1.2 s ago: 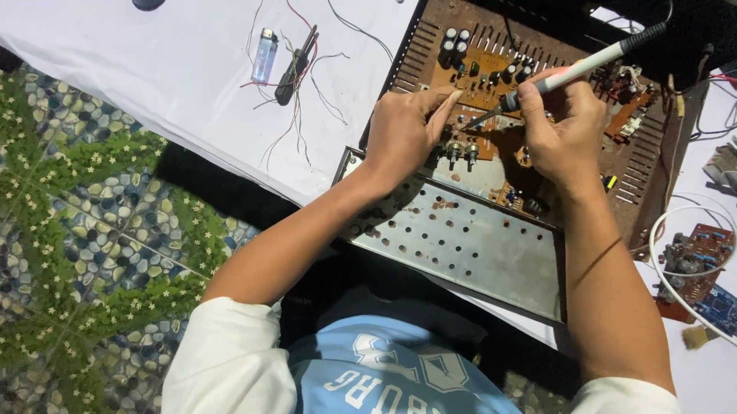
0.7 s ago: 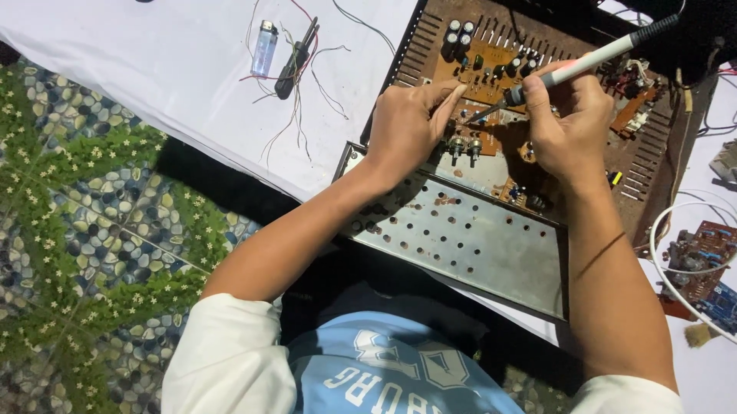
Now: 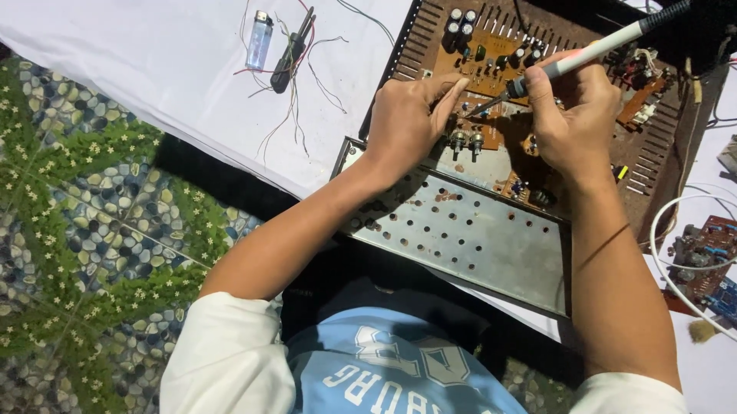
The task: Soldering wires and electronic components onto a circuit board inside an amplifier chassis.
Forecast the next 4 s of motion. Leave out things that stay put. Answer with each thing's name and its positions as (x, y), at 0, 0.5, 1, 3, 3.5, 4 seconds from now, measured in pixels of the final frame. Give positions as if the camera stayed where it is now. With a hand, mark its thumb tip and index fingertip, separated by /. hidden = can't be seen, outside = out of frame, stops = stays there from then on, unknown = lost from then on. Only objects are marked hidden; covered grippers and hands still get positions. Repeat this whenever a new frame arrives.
white and black soldering iron: (579, 59) (592, 57) (606, 47) hidden (315, 31) (316, 28)
thin solder wire: (455, 97) (459, 102) (476, 128) (453, 167) hidden hidden
left hand: (460, 83)/(459, 79) (464, 89)/(464, 85) (477, 111)/(485, 104) (451, 144)/(443, 156) (437, 173)/(429, 179) (439, 169)/(429, 176)
right hand: (532, 71)/(539, 66) (549, 63)/(556, 61) (571, 53)/(572, 57) outside (334, 15)/(342, 29) (335, 21)/(343, 27)

